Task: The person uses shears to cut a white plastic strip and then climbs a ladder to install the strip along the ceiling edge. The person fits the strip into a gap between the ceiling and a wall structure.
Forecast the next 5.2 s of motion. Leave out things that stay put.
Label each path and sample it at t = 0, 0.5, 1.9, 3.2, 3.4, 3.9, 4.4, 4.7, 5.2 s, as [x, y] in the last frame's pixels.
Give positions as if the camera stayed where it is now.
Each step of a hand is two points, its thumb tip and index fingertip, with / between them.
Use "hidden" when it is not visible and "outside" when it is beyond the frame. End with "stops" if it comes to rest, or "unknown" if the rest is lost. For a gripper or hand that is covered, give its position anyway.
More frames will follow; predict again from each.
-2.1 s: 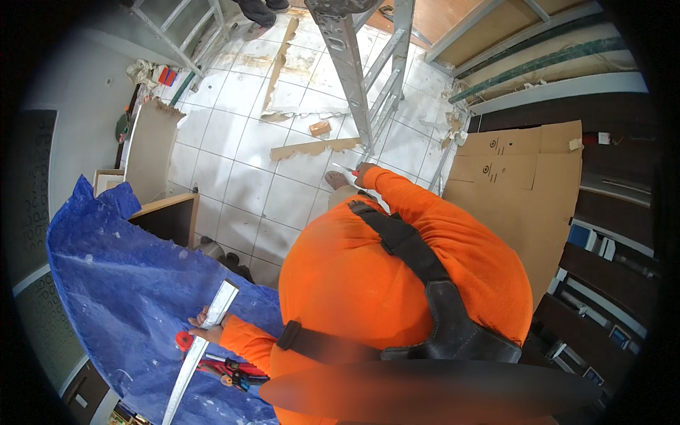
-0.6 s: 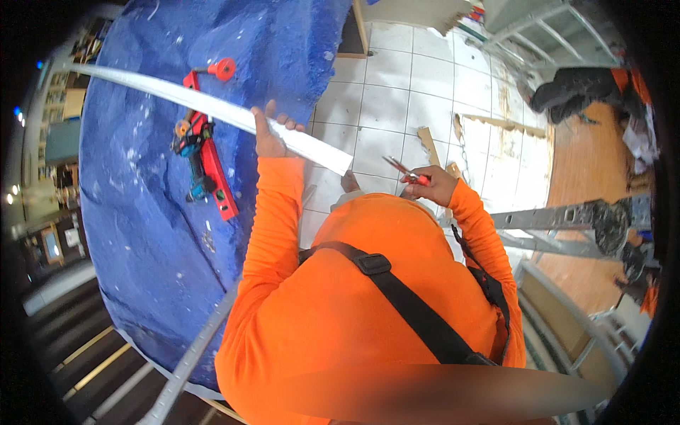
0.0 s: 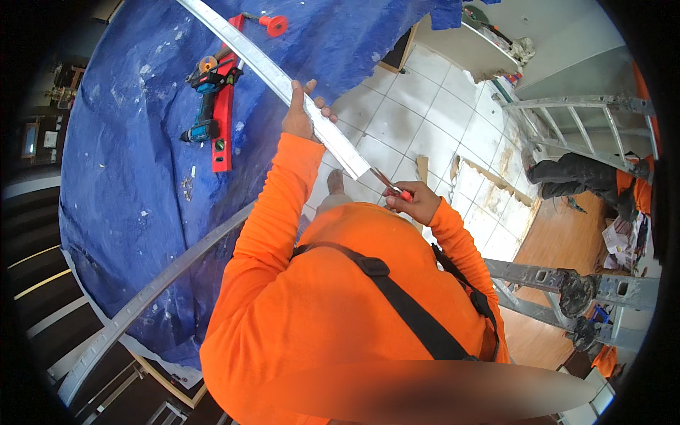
red-handled shears: [395, 189] [389, 185] [383, 187] stops
left hand: [293, 82]/[315, 85] [296, 84]/[317, 86] [293, 89]/[314, 90] [288, 92]/[312, 87] stops
right hand: [390, 200]/[388, 198] [380, 193]/[379, 197] [373, 192]/[376, 201] [372, 192]/[369, 199] [373, 192]/[368, 197] unknown

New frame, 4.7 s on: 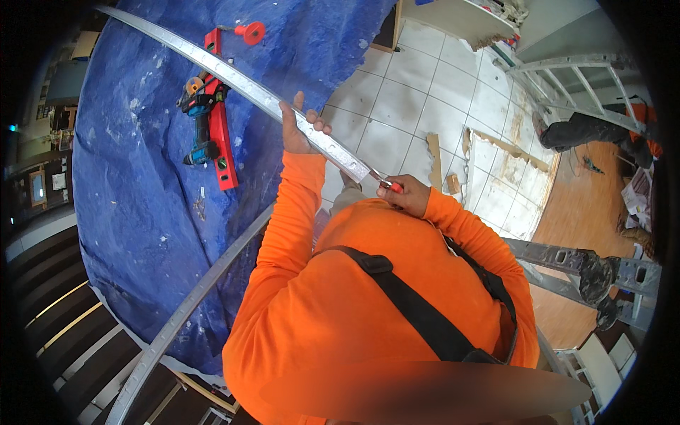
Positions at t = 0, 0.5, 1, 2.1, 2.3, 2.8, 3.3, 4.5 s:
long silvery-white channel strip: [239, 82] [240, 82] [240, 81] [239, 80] [239, 79] [240, 79] [250, 67] [251, 71]
left hand: [277, 107]/[301, 95] [278, 107]/[303, 93] [281, 107]/[304, 94] [282, 107]/[308, 96] [280, 105]/[306, 94] [283, 104]/[307, 92] [302, 88]/[311, 85] [295, 86]/[301, 92]
right hand: [379, 193]/[383, 200] [378, 193]/[387, 201] [379, 193]/[390, 203] [376, 190]/[386, 200] [374, 187]/[384, 198] [375, 187]/[382, 197] [395, 191]/[394, 190] [387, 182]/[392, 181]

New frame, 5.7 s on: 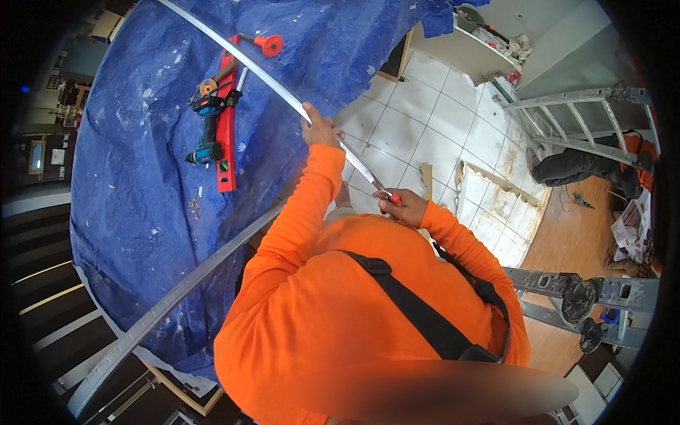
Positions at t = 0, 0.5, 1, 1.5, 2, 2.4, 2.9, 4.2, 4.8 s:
right hand: [381, 202]/[377, 202] [380, 201]/[382, 206] [382, 198]/[384, 206] [383, 198]/[389, 206] [380, 201]/[391, 211] [380, 200]/[389, 209] [381, 200]/[384, 203] [376, 195]/[384, 208] [374, 197]/[385, 209]

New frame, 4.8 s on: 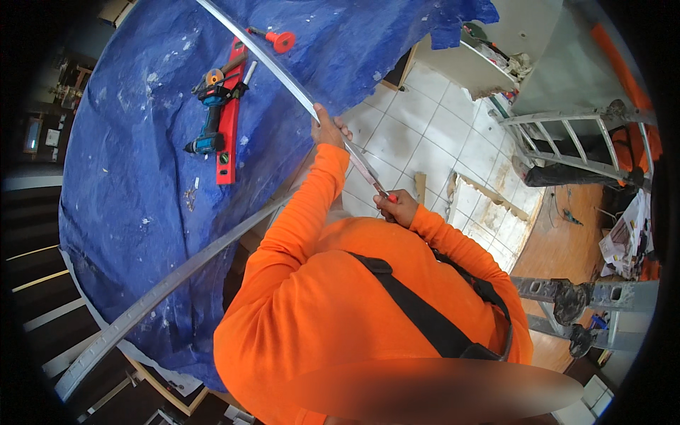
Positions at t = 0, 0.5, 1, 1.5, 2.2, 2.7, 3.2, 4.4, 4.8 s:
long silvery-white channel strip: [285, 79] [287, 71] [284, 67] [282, 68] [280, 70] [282, 72] [281, 70] [299, 74] [299, 74]
red-handled shears: [386, 194] [399, 201] [396, 195] [394, 193] [389, 195] [386, 197] [383, 190] [393, 190] [394, 191]
left hand: [315, 105]/[325, 112] [317, 103]/[327, 108] [328, 97]/[330, 109] [321, 100]/[320, 120] [317, 103]/[331, 117] [317, 103]/[332, 119] [319, 103]/[331, 114] [341, 102]/[315, 96] [341, 101]/[316, 96]
right hand: [375, 199]/[385, 211] [395, 211]/[391, 214] [391, 201]/[387, 208] [385, 197]/[391, 208] [380, 200]/[390, 213] [378, 202]/[388, 215] [375, 193]/[379, 206] [385, 195]/[383, 198] [385, 196]/[390, 205]

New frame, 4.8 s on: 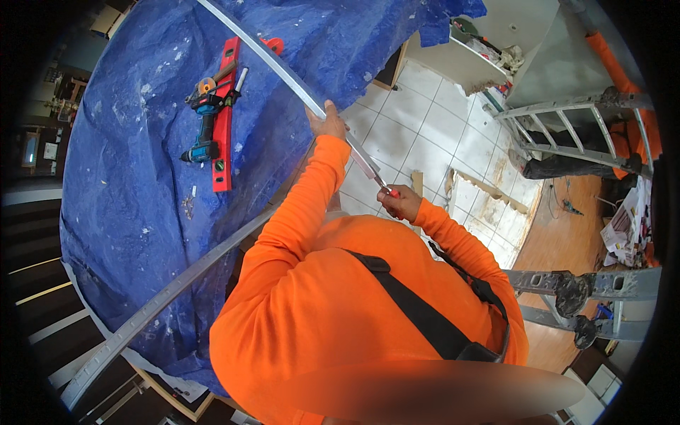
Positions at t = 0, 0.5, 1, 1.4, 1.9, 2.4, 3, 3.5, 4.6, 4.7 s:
long silvery-white channel strip: [288, 79] [285, 76] [282, 78] [280, 77] [275, 68] [275, 68] [247, 79] [250, 95] [299, 52] [300, 52]
red-handled shears: [388, 190] [385, 191] [376, 190] [376, 193] [390, 203] [421, 223] [344, 134] [254, 71] [269, 73] [269, 73]
left hand: [331, 103]/[307, 100] [330, 104]/[307, 100] [327, 107]/[307, 105] [328, 107]/[306, 105] [327, 105]/[311, 103] [336, 100]/[328, 107] [294, 123]/[297, 121] [283, 128]/[291, 124] [365, 103]/[348, 94] [357, 96]/[351, 97]
right hand: [379, 196]/[385, 204] [375, 197]/[381, 207] [370, 194]/[378, 206] [369, 196]/[381, 207] [380, 212]/[375, 203] [417, 218]/[402, 207] [345, 111]/[348, 130] [267, 70]/[276, 73] [433, 197]/[436, 178] [429, 194]/[433, 177]

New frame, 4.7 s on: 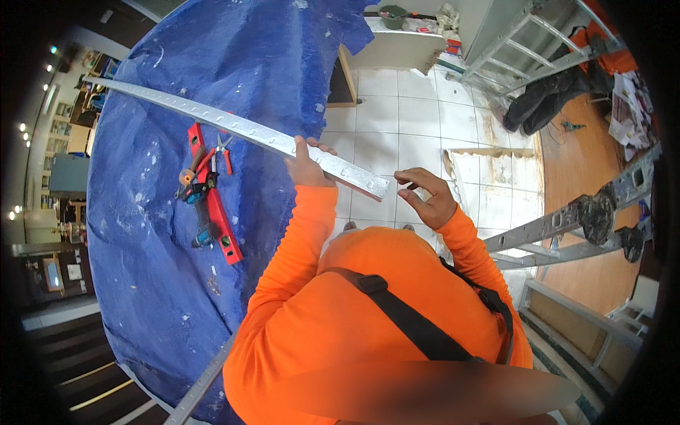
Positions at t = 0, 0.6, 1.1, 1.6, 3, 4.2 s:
long silvery-white channel strip: [236, 124] [237, 131] [236, 136] [233, 141] [231, 149] [245, 159]
left hand: [300, 137]/[298, 139] [299, 136]/[305, 133] [297, 141]/[303, 137] [291, 149]/[297, 143] [281, 157]/[288, 148] [283, 164]/[299, 158]
right hand: [403, 193]/[399, 175] [397, 199]/[392, 188] [392, 207]/[386, 193] [385, 214]/[378, 200] [374, 227]/[366, 217] [367, 232]/[365, 213]

